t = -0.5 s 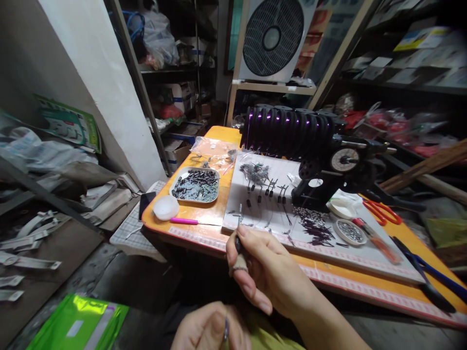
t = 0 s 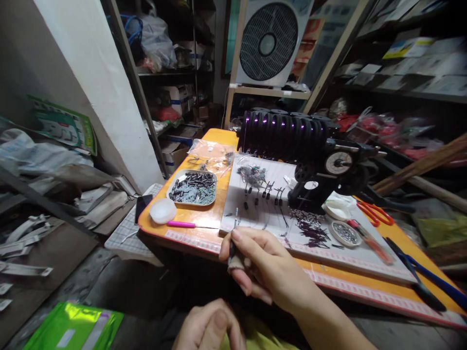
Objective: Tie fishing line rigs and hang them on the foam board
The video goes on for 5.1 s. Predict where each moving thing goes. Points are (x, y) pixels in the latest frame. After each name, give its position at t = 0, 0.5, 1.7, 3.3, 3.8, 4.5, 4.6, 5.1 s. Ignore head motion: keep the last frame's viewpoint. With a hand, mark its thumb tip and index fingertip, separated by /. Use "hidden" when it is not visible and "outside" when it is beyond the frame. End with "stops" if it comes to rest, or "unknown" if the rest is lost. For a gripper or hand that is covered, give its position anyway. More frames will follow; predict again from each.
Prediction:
fishing line rig with black beads: (233, 247) (237, 248) (222, 261) (220, 279) (208, 280) (214, 275) (214, 275) (222, 249)
right hand: (235, 232)/(220, 259) (239, 235)/(224, 252) (234, 188)/(240, 218) (239, 189)/(238, 216) (215, 268)/(209, 272) (218, 273)/(200, 282) (218, 278)/(200, 285) (221, 282)/(222, 279)

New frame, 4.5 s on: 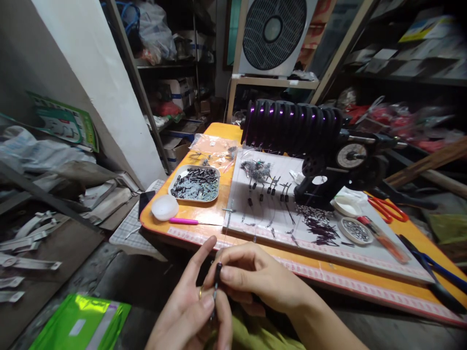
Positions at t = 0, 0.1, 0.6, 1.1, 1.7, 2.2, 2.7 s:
fishing line rig with black beads: (217, 275) (217, 275) (226, 247) (235, 223) (234, 232) (231, 251) (230, 253)
left hand: (210, 287)/(217, 238) (210, 290)/(216, 240) (223, 209)/(238, 209) (238, 209)/(246, 227) (232, 219)/(242, 246) (225, 242)/(247, 272) (222, 256)/(244, 289)
right hand: (222, 274)/(203, 282) (223, 279)/(204, 286) (225, 283)/(226, 279) (252, 166)/(241, 189) (245, 170)/(254, 197) (247, 169)/(255, 198) (249, 173)/(257, 201)

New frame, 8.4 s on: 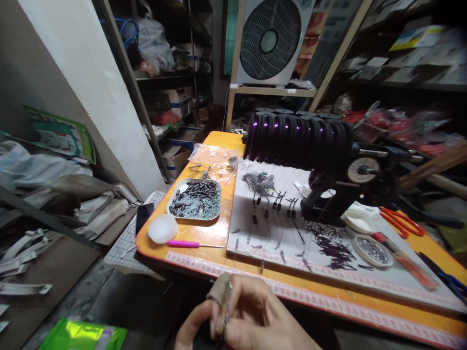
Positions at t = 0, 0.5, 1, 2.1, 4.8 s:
fishing line rig with black beads: (227, 306) (230, 314) (245, 267) (238, 273) (225, 248)
fishing line rig with black beads: (255, 219) (255, 219) hidden hidden (251, 319)
right hand: (231, 331)/(233, 326) (235, 303)/(235, 308) (280, 199)/(249, 208) (255, 185)/(262, 212) (279, 196)/(284, 227)

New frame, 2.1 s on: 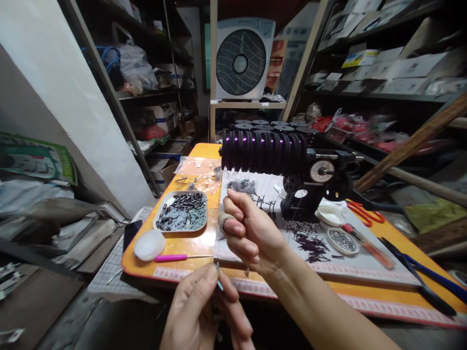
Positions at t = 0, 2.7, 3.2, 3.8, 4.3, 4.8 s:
fishing line rig with black beads: (218, 277) (208, 255) stops
fishing line rig with black beads: hidden (233, 321) (240, 330) (236, 274) (250, 232) (246, 250)
right hand: (229, 194)/(236, 218) (249, 202)/(256, 230) (256, 199)/(263, 229) (259, 208)/(248, 232) (254, 208)/(226, 222) (252, 194)/(264, 227)

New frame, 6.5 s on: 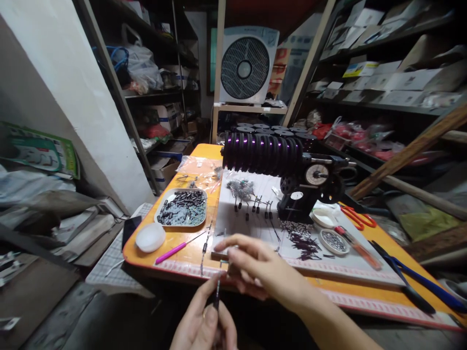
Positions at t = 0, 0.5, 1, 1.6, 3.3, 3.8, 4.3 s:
fishing line rig with black beads: (217, 295) (217, 312) (226, 303) (230, 273) (217, 304) (218, 275) (219, 253)
fishing line rig with black beads: (236, 207) (236, 207) (236, 207) (236, 207) (236, 207) (236, 207) (241, 235)
right hand: (231, 246)/(219, 253) (221, 289)/(216, 293) (226, 295)/(224, 297) (249, 188)/(238, 206) (231, 251)/(228, 259) (247, 208)/(239, 193) (253, 205)/(242, 226)

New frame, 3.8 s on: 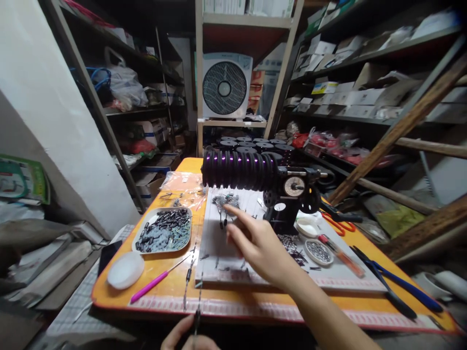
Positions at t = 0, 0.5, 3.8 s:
fishing line rig with black beads: (197, 313) (199, 285) (198, 293)
fishing line rig with black beads: (221, 224) (223, 261) (222, 344)
right hand: (228, 229)/(221, 212) (229, 230)/(222, 252) outside

